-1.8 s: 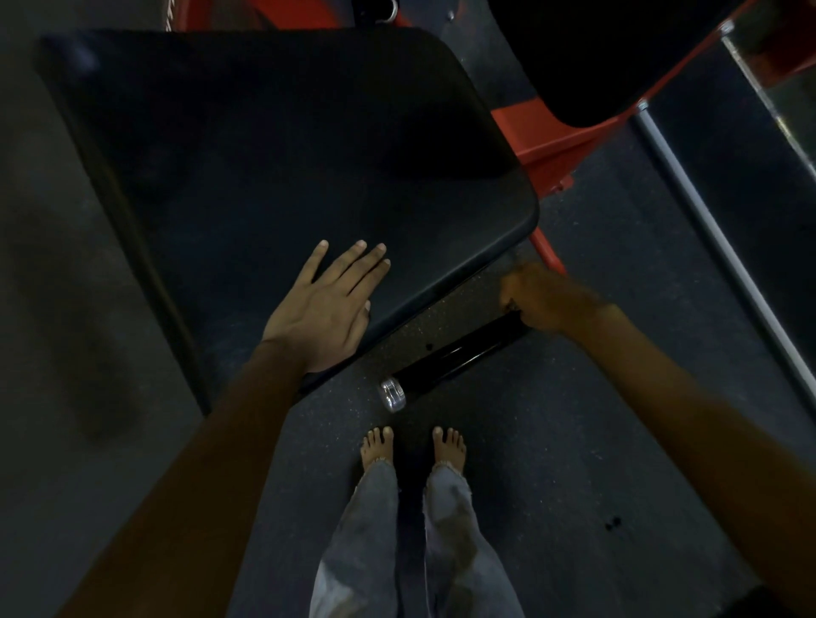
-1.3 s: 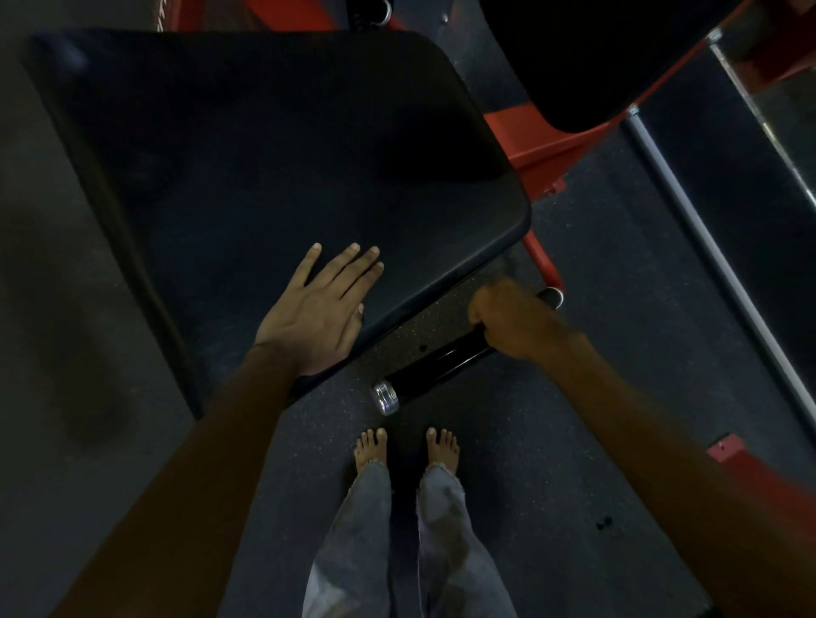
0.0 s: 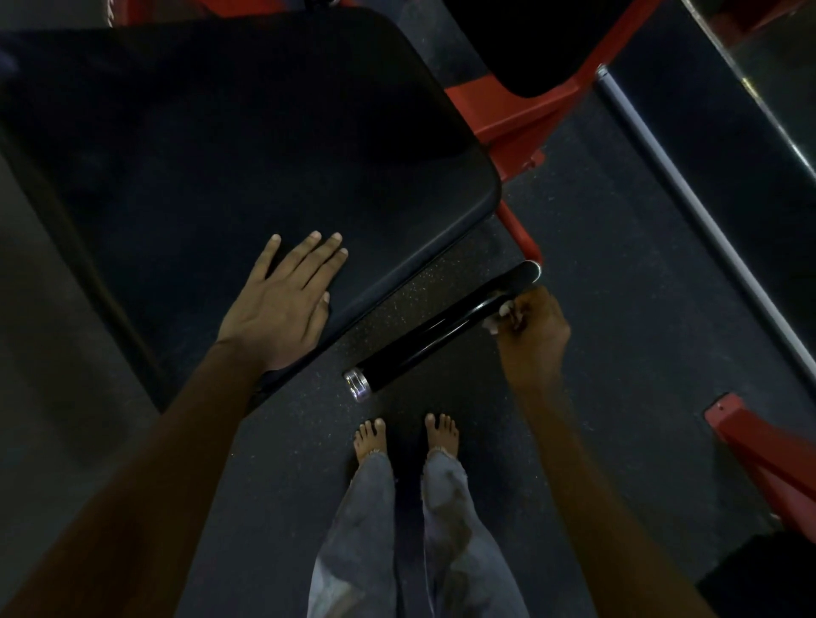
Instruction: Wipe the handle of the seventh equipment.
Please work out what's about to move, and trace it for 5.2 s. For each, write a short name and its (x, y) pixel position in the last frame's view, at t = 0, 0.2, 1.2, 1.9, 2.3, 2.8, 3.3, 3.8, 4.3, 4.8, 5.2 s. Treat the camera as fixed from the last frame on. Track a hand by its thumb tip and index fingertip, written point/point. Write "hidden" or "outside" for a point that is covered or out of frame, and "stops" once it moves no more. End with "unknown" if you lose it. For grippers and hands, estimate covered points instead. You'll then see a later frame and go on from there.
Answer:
crumpled white wipe: (498, 319) (483, 328) (500, 324) hidden hidden (518, 300) (544, 284) (525, 309) hidden hidden hidden
left hand: (325, 294)/(335, 248) (325, 292)/(335, 246) (386, 254)/(393, 225) (442, 211)/(456, 184) stops
right hand: (494, 315)/(506, 306) (489, 321)/(499, 313) (509, 315)/(517, 295) (540, 256)/(532, 245) (540, 265)/(533, 261) (510, 305)/(514, 276) (539, 285)/(544, 277) (517, 304)/(522, 295) (484, 286)/(476, 285) (520, 240)/(517, 238) (507, 259)/(502, 265)

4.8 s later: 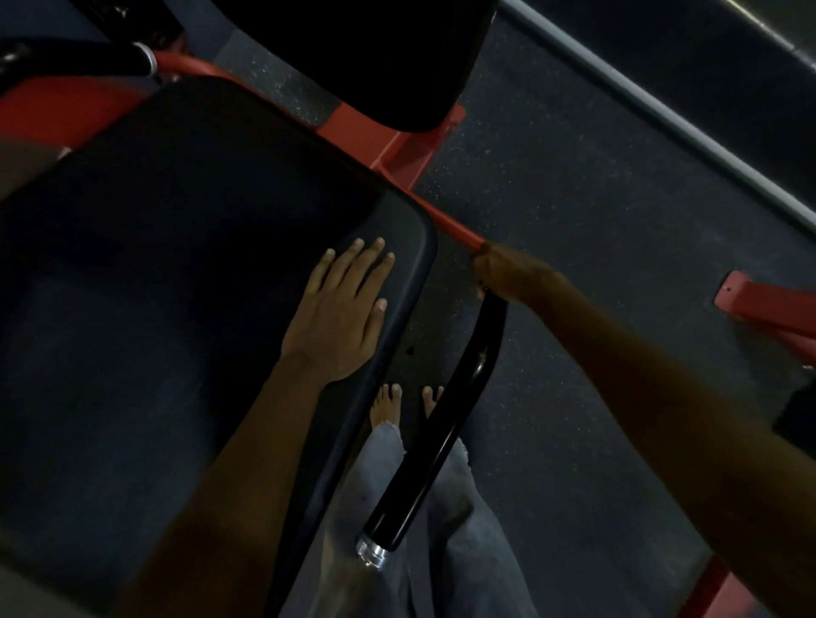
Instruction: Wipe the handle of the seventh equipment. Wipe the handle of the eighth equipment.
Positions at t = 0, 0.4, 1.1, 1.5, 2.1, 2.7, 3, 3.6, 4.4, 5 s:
crumpled white wipe: hidden hidden (527, 304) (475, 298) (529, 350) hidden hidden hidden hidden hidden
left hand: (378, 298)/(382, 252) (377, 298)/(381, 252) (377, 299)/(381, 253) (378, 298)/(382, 252) (355, 310)/(341, 259) unknown
right hand: (476, 264)/(472, 257) (471, 297)/(468, 301) (530, 307)/(516, 302) (488, 329)/(476, 310) (521, 338)/(514, 334) unknown

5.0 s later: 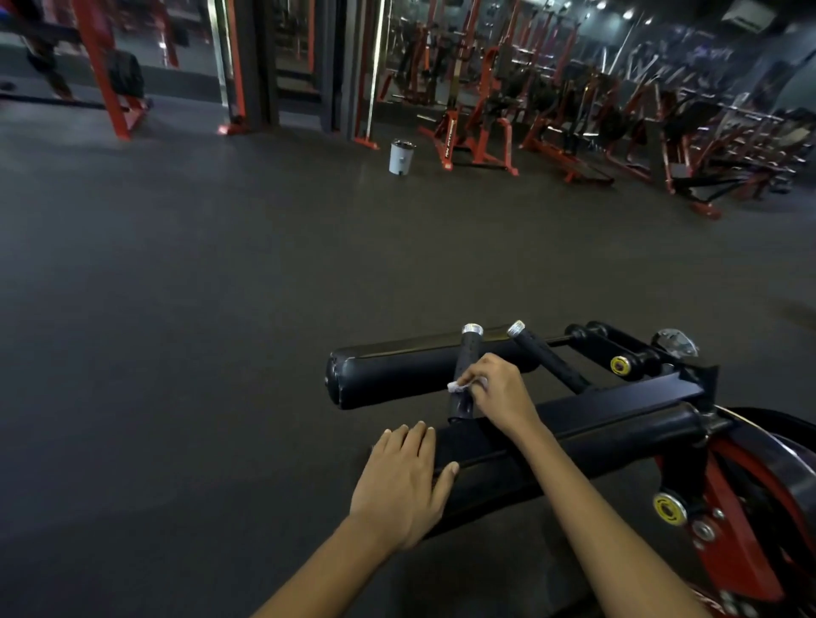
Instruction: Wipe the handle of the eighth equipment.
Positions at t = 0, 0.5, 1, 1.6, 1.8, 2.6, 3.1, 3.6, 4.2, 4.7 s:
crumpled white wipe: (459, 387) (471, 332) (466, 369) (454, 399) (453, 396) (467, 390) (471, 385) (480, 329) (462, 386) (447, 394)
left hand: (455, 458)/(434, 419) (458, 459)/(436, 414) (457, 462)/(435, 423) (426, 436)/(436, 403) (433, 375)/(449, 348) (435, 352)/(453, 351) (434, 347)/(457, 351) (451, 358)/(470, 358) (452, 346)/(469, 352) (453, 348)/(471, 353)
right hand: (477, 384)/(462, 386) (488, 334)/(473, 336) (479, 377)/(467, 375) (454, 416)/(452, 409) (456, 405)/(454, 402) (467, 396)/(472, 385) (465, 382)/(478, 386) (468, 328)/(481, 330) (455, 390)/(473, 389) (448, 397)/(460, 404)

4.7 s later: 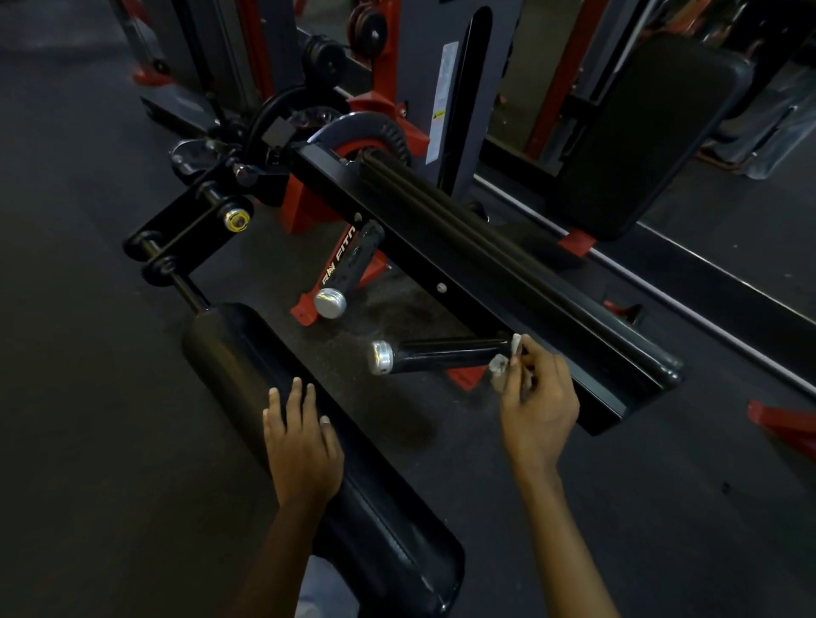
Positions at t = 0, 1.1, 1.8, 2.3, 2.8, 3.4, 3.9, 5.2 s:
crumpled white wipe: (504, 366) (482, 372) (480, 375) (402, 388) (508, 386) hidden hidden (327, 262)
left hand: (323, 416)/(306, 392) (326, 418)/(307, 393) (327, 418)/(309, 391) (325, 418)/(308, 393) (326, 418)/(309, 394) (326, 419)/(309, 394) (324, 419)/(310, 394) (262, 337)/(275, 324)
right hand: (516, 360)/(520, 342) (497, 368)/(498, 370) (473, 375)/(480, 364) (405, 384)/(408, 372) (520, 374)/(519, 353) (401, 334)/(386, 347) (474, 329)/(459, 330) (338, 260)/(323, 262)

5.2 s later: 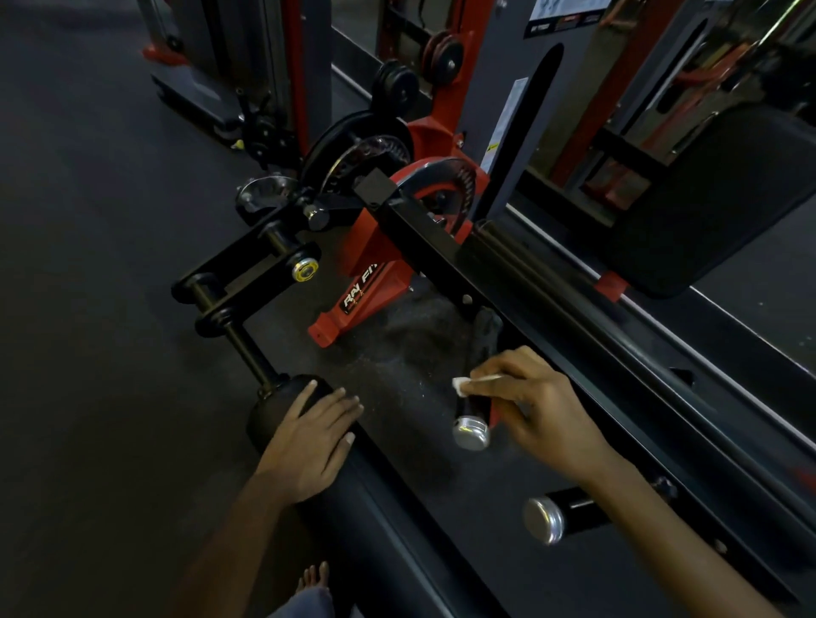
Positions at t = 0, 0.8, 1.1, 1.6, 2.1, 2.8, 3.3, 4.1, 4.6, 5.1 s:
crumpled white wipe: (469, 385) (473, 333) (465, 398) (488, 367) (496, 323) (490, 402) hidden hidden (445, 419) (470, 337)
left hand: (349, 431)/(354, 408) (353, 441)/(360, 427) stops
right hand: (488, 388)/(461, 381) (486, 336)/(472, 332) (494, 410)/(469, 394) (503, 378)/(492, 365) (511, 336)/(503, 323) (494, 414)/(489, 406) (453, 398)/(444, 399) (458, 330)/(456, 333) (464, 394)/(447, 384) (496, 366)/(476, 344)

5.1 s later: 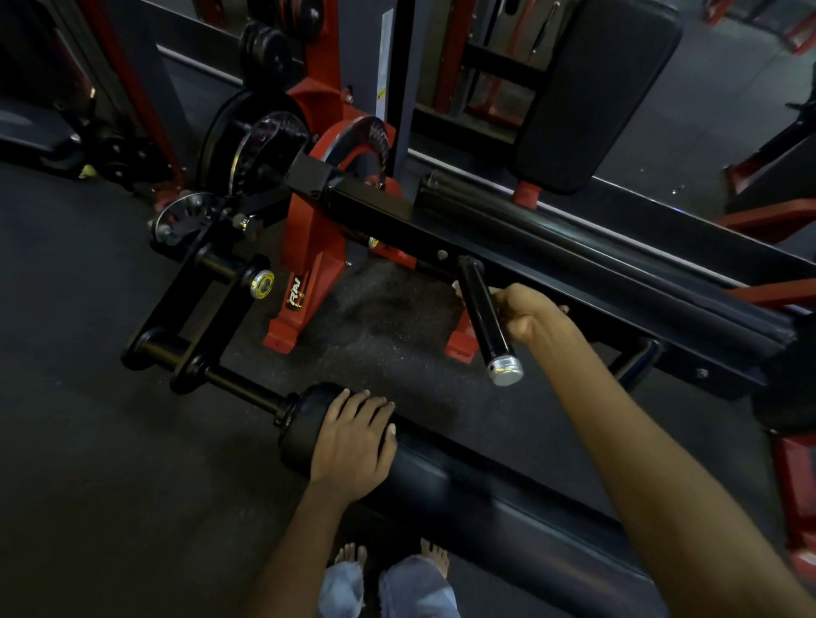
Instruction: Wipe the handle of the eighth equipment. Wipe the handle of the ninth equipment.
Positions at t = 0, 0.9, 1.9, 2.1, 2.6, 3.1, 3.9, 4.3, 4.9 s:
crumpled white wipe: (458, 288) (529, 349) outside outside outside outside outside outside hidden
left hand: (389, 426)/(386, 410) (405, 394)/(408, 373) outside outside outside outside outside outside outside
right hand: (491, 305)/(465, 292) (539, 342)/(518, 338) outside unknown

